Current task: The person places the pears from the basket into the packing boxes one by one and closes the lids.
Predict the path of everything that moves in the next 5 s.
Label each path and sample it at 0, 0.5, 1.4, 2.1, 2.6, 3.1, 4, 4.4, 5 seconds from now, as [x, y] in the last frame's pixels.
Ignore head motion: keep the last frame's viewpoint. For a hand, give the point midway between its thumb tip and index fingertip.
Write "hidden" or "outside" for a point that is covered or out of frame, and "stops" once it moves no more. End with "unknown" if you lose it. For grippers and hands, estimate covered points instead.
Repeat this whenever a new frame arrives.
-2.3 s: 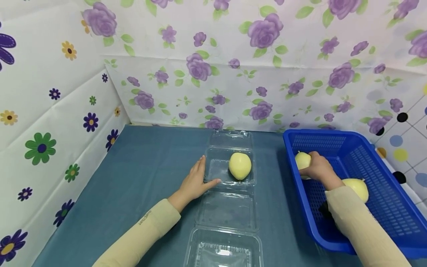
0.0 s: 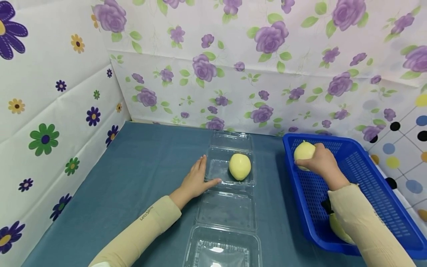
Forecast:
yellow pear: [305, 154] [302, 151] [296, 150] [283, 148] [276, 148] [268, 149] [256, 152] [249, 154] [241, 156]
right hand: [300, 154] [298, 151] [291, 149] [279, 147] [272, 147] [265, 149] [252, 153] [247, 154] [238, 156]

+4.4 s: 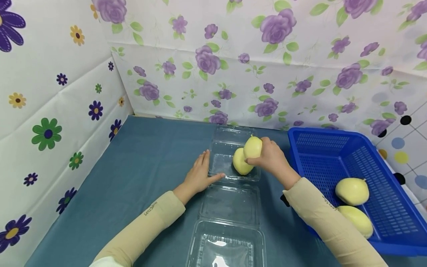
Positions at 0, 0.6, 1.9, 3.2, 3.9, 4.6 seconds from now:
yellow pear: [254, 149] [245, 151] [229, 154] [222, 157] stops
right hand: [251, 149] [242, 152] [225, 154] [219, 156] [217, 157] [216, 159]

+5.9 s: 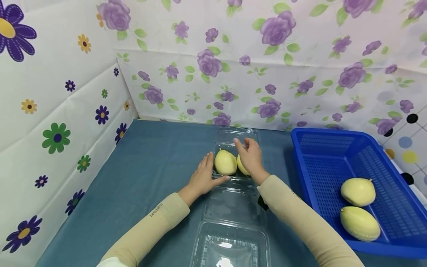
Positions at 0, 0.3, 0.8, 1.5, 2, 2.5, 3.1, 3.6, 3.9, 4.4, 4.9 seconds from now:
left hand: [218, 163] [218, 163] [213, 143] [212, 131] [212, 133] [212, 132] [211, 131] [210, 129] unknown
right hand: [236, 139] [252, 134] [265, 130] [257, 135] [259, 134] [259, 132] [259, 130] [262, 126] [264, 125] [265, 127] [265, 132]

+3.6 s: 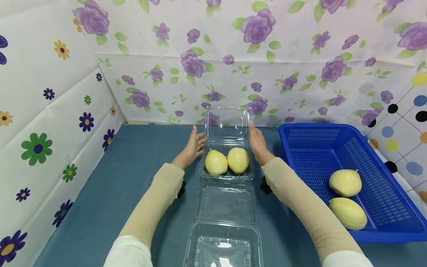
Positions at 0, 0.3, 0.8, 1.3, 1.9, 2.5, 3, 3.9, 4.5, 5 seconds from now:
clear plastic clamshell box: [228, 150] [227, 150] [228, 151] [227, 153] [227, 155] [227, 158] stops
right hand: [249, 124] [252, 123] [252, 125] [252, 130] [254, 132] [251, 146] [250, 151] [248, 168] [247, 175] [247, 172]

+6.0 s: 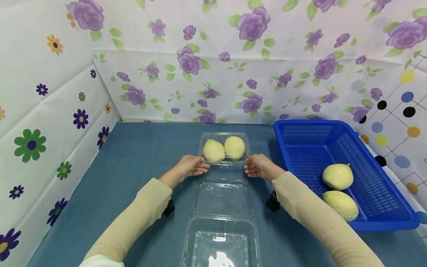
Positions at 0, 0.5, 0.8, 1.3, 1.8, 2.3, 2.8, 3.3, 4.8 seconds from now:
yellow pear: [213, 151] [214, 148] [213, 146] [213, 142] stops
yellow pear: [234, 148] [234, 145] [234, 142] [234, 138] stops
clear plastic clamshell box: [224, 150] [225, 146] [224, 144] [224, 140] stops
left hand: [203, 160] [203, 155] [203, 152] [202, 148] [203, 147] [203, 146] [202, 146] [202, 147] [195, 151]
right hand: [243, 162] [242, 157] [242, 154] [242, 150] [242, 147] [241, 148] [241, 148] [242, 149] [249, 157]

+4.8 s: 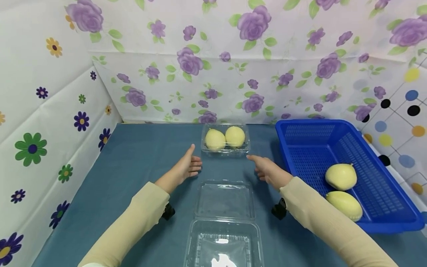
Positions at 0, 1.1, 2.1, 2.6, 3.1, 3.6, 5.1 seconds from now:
clear plastic clamshell box: [225, 220] [225, 220] [226, 224] [228, 226] [228, 218] [228, 207] [226, 191]
left hand: [196, 152] [192, 170] [195, 196] [197, 197] [197, 190] [197, 181] [196, 167]
right hand: [251, 158] [255, 179] [250, 204] [253, 206] [252, 197] [250, 184] [247, 170]

